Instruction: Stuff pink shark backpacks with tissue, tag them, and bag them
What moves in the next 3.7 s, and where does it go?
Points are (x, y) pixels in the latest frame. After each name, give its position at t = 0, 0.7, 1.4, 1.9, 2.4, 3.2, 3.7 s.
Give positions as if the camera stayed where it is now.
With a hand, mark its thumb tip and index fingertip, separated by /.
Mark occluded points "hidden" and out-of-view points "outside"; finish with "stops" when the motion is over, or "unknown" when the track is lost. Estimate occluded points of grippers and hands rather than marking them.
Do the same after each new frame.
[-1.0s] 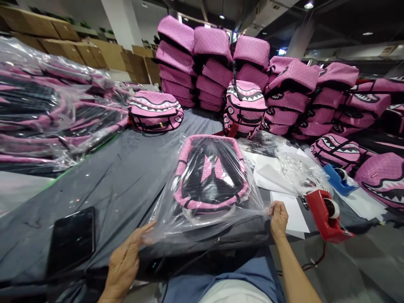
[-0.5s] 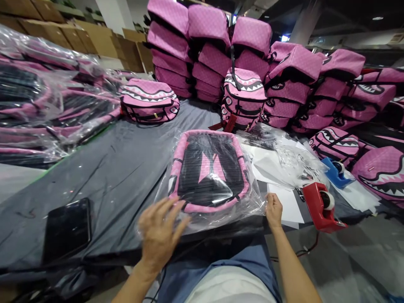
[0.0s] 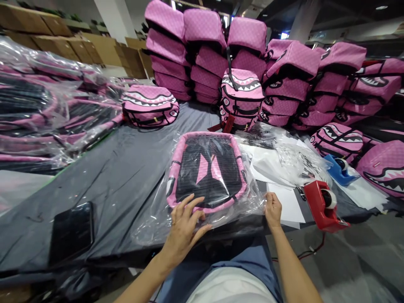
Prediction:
left hand: (207, 221)/(203, 219) (204, 206)/(202, 211) (205, 202)/(200, 211) (207, 204)/(202, 211) (209, 207)/(203, 211) (209, 206)/(204, 209) (192, 213)/(186, 213)
right hand: (268, 192)/(265, 199) (270, 193)/(266, 200) (323, 206)/(328, 211) (340, 213)/(342, 221) unknown

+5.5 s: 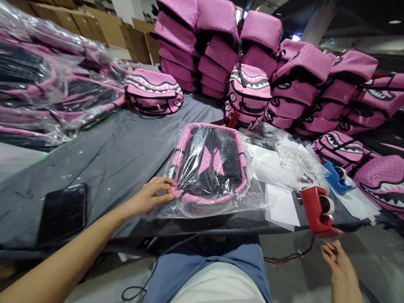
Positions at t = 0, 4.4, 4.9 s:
clear plastic bag: (208, 174) outside outside
pink shark backpack: (153, 92) (144, 97) (167, 124)
left hand: (176, 196)/(171, 198) (158, 158)/(157, 152) (140, 160)/(145, 160)

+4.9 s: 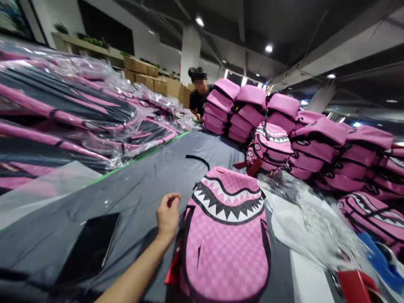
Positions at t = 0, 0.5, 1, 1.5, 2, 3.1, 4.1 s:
pink shark backpack: (207, 171) (237, 226) (234, 233) (229, 221) (242, 215) (227, 214) (230, 214)
white tissue sheet: hidden (323, 297) (323, 297) (323, 297) (323, 297) (323, 297) outside
left hand: (177, 201)/(180, 201) outside outside outside (282, 272)/(255, 273) outside/(242, 300) outside

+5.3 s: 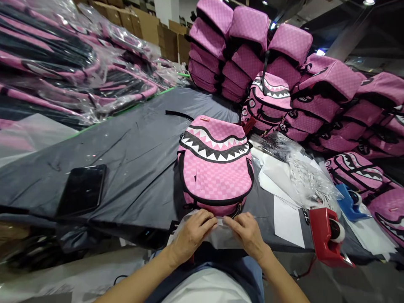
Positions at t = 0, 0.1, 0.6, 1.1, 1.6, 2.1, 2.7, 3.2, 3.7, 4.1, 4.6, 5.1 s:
pink shark backpack: (215, 166) (215, 166) (215, 166) (215, 166) (214, 165) (215, 169) (218, 159) (226, 157) (224, 166) (221, 173) (214, 177) (213, 177)
white tissue sheet: (219, 231) (224, 231) (225, 224) (218, 226) (215, 228) (215, 230) (215, 215) (234, 191) (231, 209) (225, 224) (210, 239) (210, 242)
left hand: (216, 224)/(219, 222) (215, 225)/(219, 222) (207, 227)/(220, 222) (205, 229)/(214, 226) (206, 227)/(205, 225) (204, 225)/(202, 227) (203, 212)/(205, 207) (215, 186)/(210, 193) (206, 206)/(211, 212) (199, 219)/(207, 222) (189, 238)/(193, 231) (189, 240)/(195, 244)
right hand: (234, 224)/(228, 216) (239, 223)/(240, 215) (241, 198)/(246, 205) (231, 219)/(229, 211) (231, 217)/(231, 216) (230, 220)/(231, 216) (239, 210)/(244, 199) (256, 187)/(259, 191) (254, 201)/(251, 204) (243, 218)/(241, 216) (229, 230)/(223, 225) (229, 233)/(226, 236)

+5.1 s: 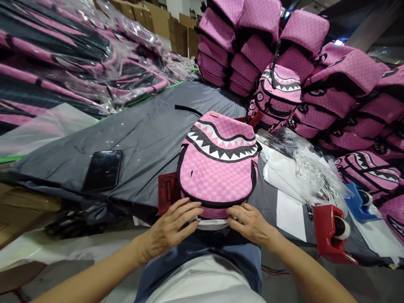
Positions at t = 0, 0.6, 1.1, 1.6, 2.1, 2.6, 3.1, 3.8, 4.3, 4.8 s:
pink shark backpack: (218, 166) (218, 165) (218, 164) (218, 163) (218, 162) (219, 157) (223, 157) (220, 153) (222, 152) (223, 152)
white tissue sheet: (212, 224) (214, 225) (208, 227) (223, 225) (225, 217) (223, 213) (222, 208) (234, 197) (235, 194) (236, 191)
left hand: (193, 221)/(199, 225) (200, 229)/(194, 236) (194, 232)/(194, 236) (216, 227)/(215, 225) (226, 225)/(217, 230) (218, 210)/(223, 209) (215, 204)/(223, 199) (244, 205)/(236, 207) unknown
right hand: (231, 218)/(227, 221) (229, 218)/(231, 221) (229, 222)/(230, 224) (239, 228)/(239, 228) (248, 200)/(241, 207) (228, 212)/(230, 205) (229, 207)/(228, 202) (305, 230)/(308, 221) (344, 249)/(343, 256) (323, 246)/(314, 255)

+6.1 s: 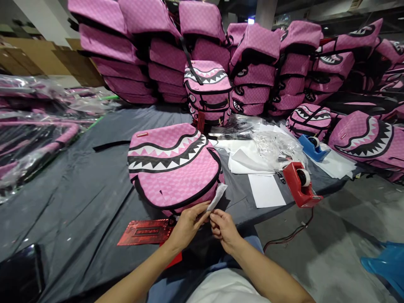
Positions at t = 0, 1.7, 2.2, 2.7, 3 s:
pink shark backpack: (175, 168) (163, 192) (148, 195) stops
white tissue sheet: (215, 200) (131, 265) (142, 263) stops
white tissue sheet: (266, 190) (266, 190) (266, 190) (262, 189) (263, 239)
red and black hang tags: (148, 233) hidden (203, 255) (197, 245) (188, 258)
right hand: (208, 213)/(211, 215) (120, 259)/(118, 238) (262, 195)/(266, 197) (263, 189)/(265, 193) (248, 221)/(249, 214)

